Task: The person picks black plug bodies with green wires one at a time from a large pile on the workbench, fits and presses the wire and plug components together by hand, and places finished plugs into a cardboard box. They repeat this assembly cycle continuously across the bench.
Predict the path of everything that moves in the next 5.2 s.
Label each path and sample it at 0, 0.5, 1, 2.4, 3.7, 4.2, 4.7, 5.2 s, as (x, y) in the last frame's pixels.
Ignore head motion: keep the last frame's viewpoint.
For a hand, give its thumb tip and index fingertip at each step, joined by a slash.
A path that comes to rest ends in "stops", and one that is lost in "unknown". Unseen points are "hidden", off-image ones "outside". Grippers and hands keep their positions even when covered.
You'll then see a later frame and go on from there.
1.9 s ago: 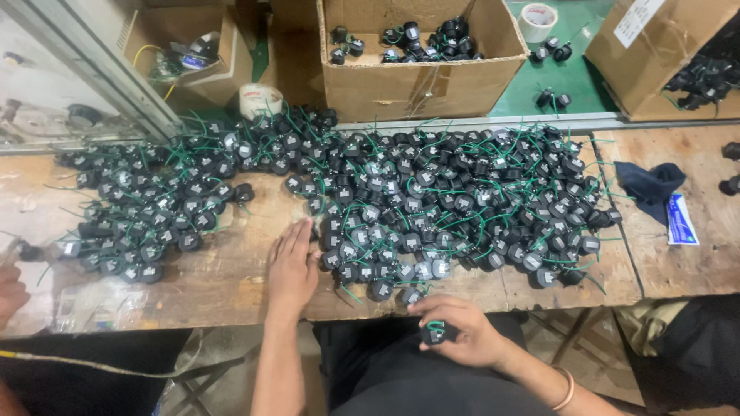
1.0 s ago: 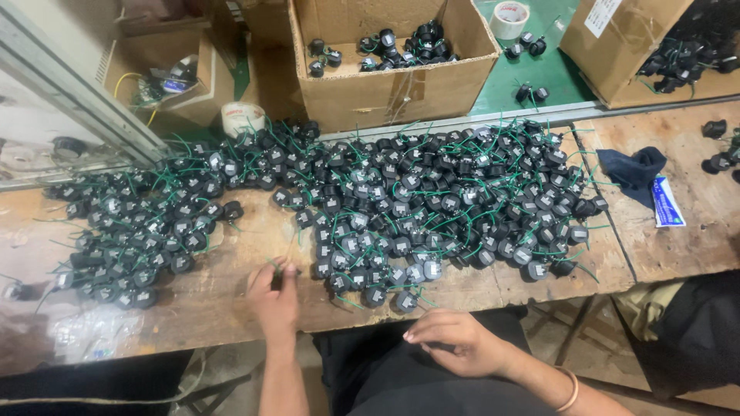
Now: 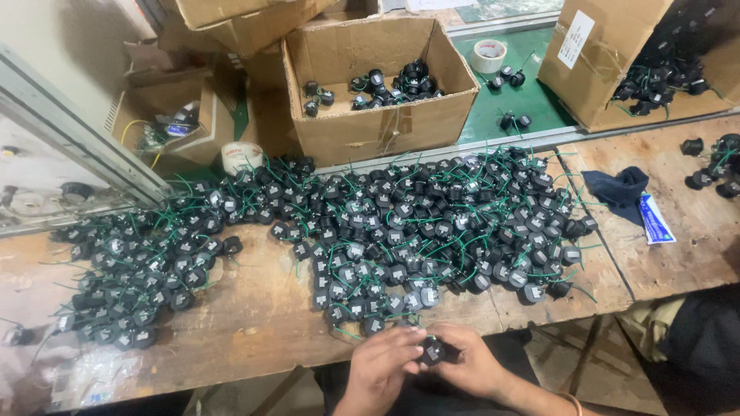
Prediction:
black plug with green wire: hidden hidden (317, 322) (440, 352) (467, 360) (443, 381) (451, 367) (447, 366)
black plug with green wire: hidden hidden hidden (333, 315) (316, 332) (405, 378) (424, 368) (427, 362)
left hand: (418, 362)/(414, 350) (355, 337)/(356, 343) (324, 316)/(316, 309) (353, 342)/(350, 341) (304, 325)/(294, 318) (395, 365)/(396, 365) (416, 382)/(411, 361) (426, 352)/(415, 342)
right hand: (429, 366)/(421, 344) (420, 376)/(423, 357) (430, 382)/(412, 379) (424, 374)/(429, 344) (440, 381)/(445, 360) (423, 410)/(406, 362) (424, 391)/(419, 352) (426, 378)/(420, 347)

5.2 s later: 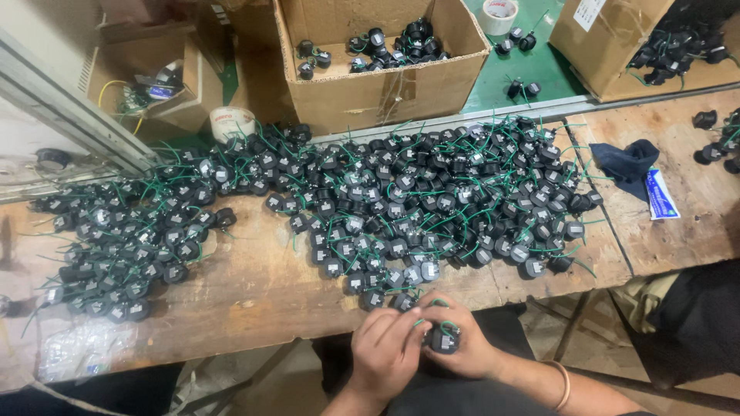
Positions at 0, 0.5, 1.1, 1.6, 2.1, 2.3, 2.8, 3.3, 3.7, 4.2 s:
black plug with green wire: (444, 337) (481, 270) hidden hidden hidden hidden hidden hidden hidden hidden
black plug with green wire: (424, 334) (455, 266) hidden hidden hidden hidden hidden hidden hidden hidden
black plug with green wire: (332, 267) (332, 267) (330, 272) (312, 288) (430, 334) (428, 328) (440, 335) (447, 335) hidden hidden
black plug with green wire: hidden hidden hidden hidden (355, 282) (355, 282) (355, 282) (320, 286) (422, 318) (429, 330)
left hand: (425, 325)/(414, 315) (286, 287)/(283, 274) (330, 286)/(331, 276) (318, 287)/(302, 270) (419, 318)/(422, 312) (416, 338)/(420, 325) (341, 307)/(349, 293) (321, 284)/(318, 280) (414, 311)/(416, 302) (418, 315)/(397, 311)
right hand: (423, 348)/(417, 319) (445, 287)/(445, 260) (430, 28)/(435, 4) (443, 313)/(428, 297) (422, 354)/(410, 328) (420, 346)/(416, 324) (422, 346)/(421, 329) (434, 346)/(421, 326) (415, 342)/(404, 310) (418, 342)/(426, 316)

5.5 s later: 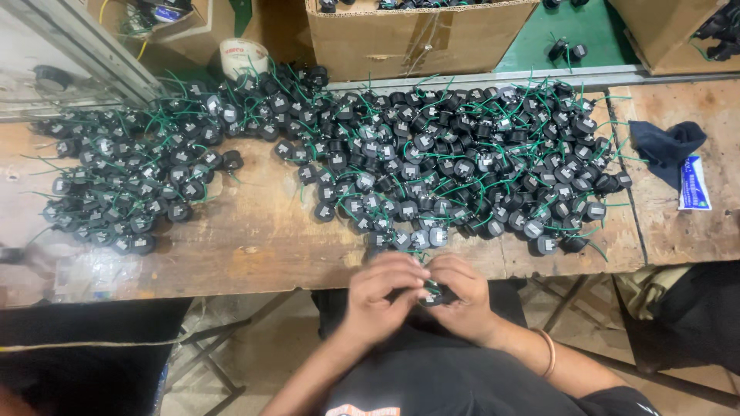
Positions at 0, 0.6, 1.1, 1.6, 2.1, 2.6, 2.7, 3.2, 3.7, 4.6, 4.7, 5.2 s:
roll of white tape: (243, 59) (243, 59) (243, 59) (243, 59) (243, 59) (243, 59) (243, 59) (243, 59) (243, 59) (258, 51) (258, 49) hidden
black plug with green wire: (434, 294) (443, 277) hidden hidden hidden hidden hidden hidden hidden hidden hidden hidden
black plug with green wire: hidden (308, 250) (429, 285) (437, 304) (418, 305) (410, 308) (411, 308) (412, 312) stops
bunch of black plugs with green wires: (259, 103) (259, 103) (259, 103) (261, 104) (278, 126) (298, 172) (300, 173) hidden hidden hidden hidden hidden
left hand: (421, 293)/(414, 283) (325, 245)/(320, 231) (421, 299)/(415, 283) (245, 77)/(224, 72) (286, 114)/(254, 78) (331, 175)/(319, 148) (321, 157)/(314, 139) (314, 70)/(296, 66) (310, 92)/(305, 77) (285, 60)/(272, 55) (287, 61)/(276, 54) (273, 48)/(261, 34)
right hand: (417, 293)/(428, 277) (421, 291)/(421, 265) (427, 299)/(426, 274) (421, 317)/(424, 297) (413, 311)/(410, 298) (406, 314)/(402, 302) (407, 313)/(403, 302) (414, 314)/(404, 305) stops

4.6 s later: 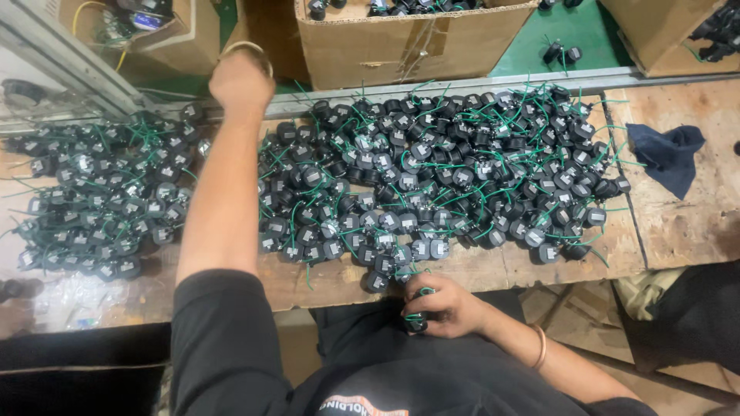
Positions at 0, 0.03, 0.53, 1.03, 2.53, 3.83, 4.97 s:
roll of white tape: (245, 60) (246, 59) hidden hidden (276, 34) stops
black plug with green wire: (415, 322) (414, 323) (413, 324) (415, 322) (463, 292) (467, 318) hidden
black plug with green wire: hidden hidden hidden hidden (419, 250) (443, 316) hidden
left hand: (273, 66)/(259, 60) (275, 67)/(264, 59) (260, 54)/(247, 39) (266, 15)/(260, 2) (407, 242)/(409, 243) (438, 329)/(424, 309) (326, 191)/(326, 185)
right hand: (415, 325)/(408, 315) (415, 325)/(408, 315) (413, 326)/(406, 316) (413, 325)/(408, 314) (432, 303)/(433, 250) (439, 342)/(437, 317) (444, 36)/(453, 14)

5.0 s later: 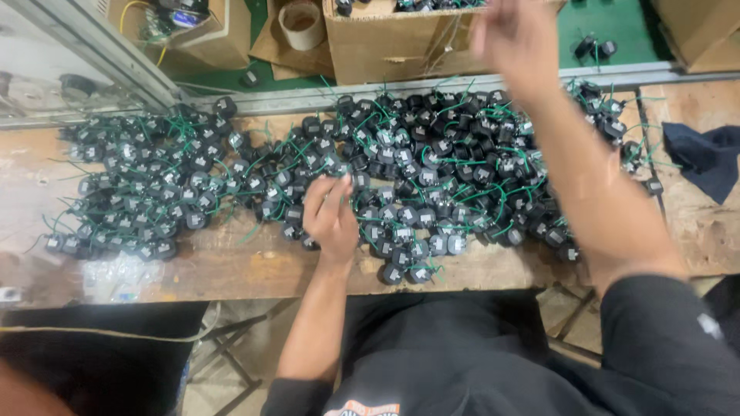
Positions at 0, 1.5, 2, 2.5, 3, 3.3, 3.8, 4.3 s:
black plug with green wire: (343, 185) (435, 285) (455, 286) (452, 270) hidden hidden hidden hidden
black plug with green wire: hidden hidden (369, 229) (398, 248) (440, 294) (463, 287) (461, 286) (468, 292)
black plug with green wire: hidden hidden hidden hidden hidden (363, 198) (439, 273) (436, 283)
left hand: (347, 184)/(347, 178) (426, 268)/(424, 266) (393, 229)/(378, 219) (389, 233)/(395, 235) (455, 290)/(433, 277) (379, 201)/(361, 191) (430, 253)/(438, 248) (415, 240)/(409, 235)
right hand: (471, 31)/(480, 9) (424, 303)/(421, 276) (436, 295)/(444, 277) (430, 295)/(434, 249) (435, 301)/(437, 280) (434, 293)/(449, 280) (428, 296)/(433, 253) (436, 299)/(439, 272)

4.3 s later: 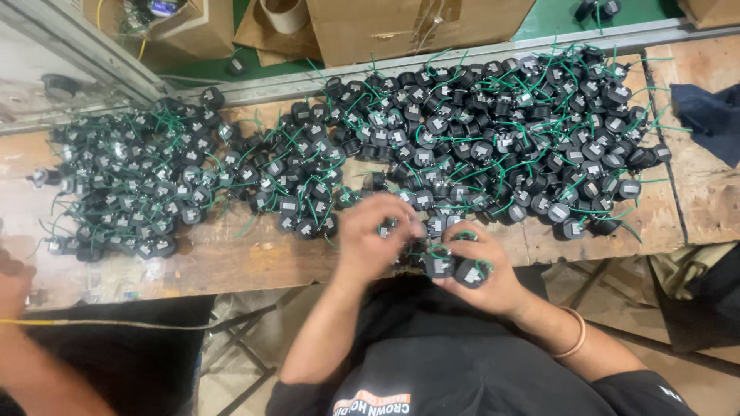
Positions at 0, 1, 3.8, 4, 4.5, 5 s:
black plug with green wire: (471, 273) (491, 266) hidden hidden hidden hidden
black plug with green wire: (438, 265) (467, 255) hidden hidden hidden hidden
black plug with green wire: (388, 228) (438, 270) hidden hidden hidden hidden
black plug with green wire: hidden hidden hidden (427, 250) (463, 269) (465, 287)
left hand: (415, 223)/(408, 218) (442, 262)/(418, 251) (372, 185)/(376, 181) (423, 227)/(432, 232) (456, 280)/(442, 273) (456, 302)/(454, 285)
right hand: (439, 281)/(441, 254) (457, 275)/(455, 246) outside (474, 232)/(456, 180) (463, 281)/(455, 262) (458, 302)/(452, 281)

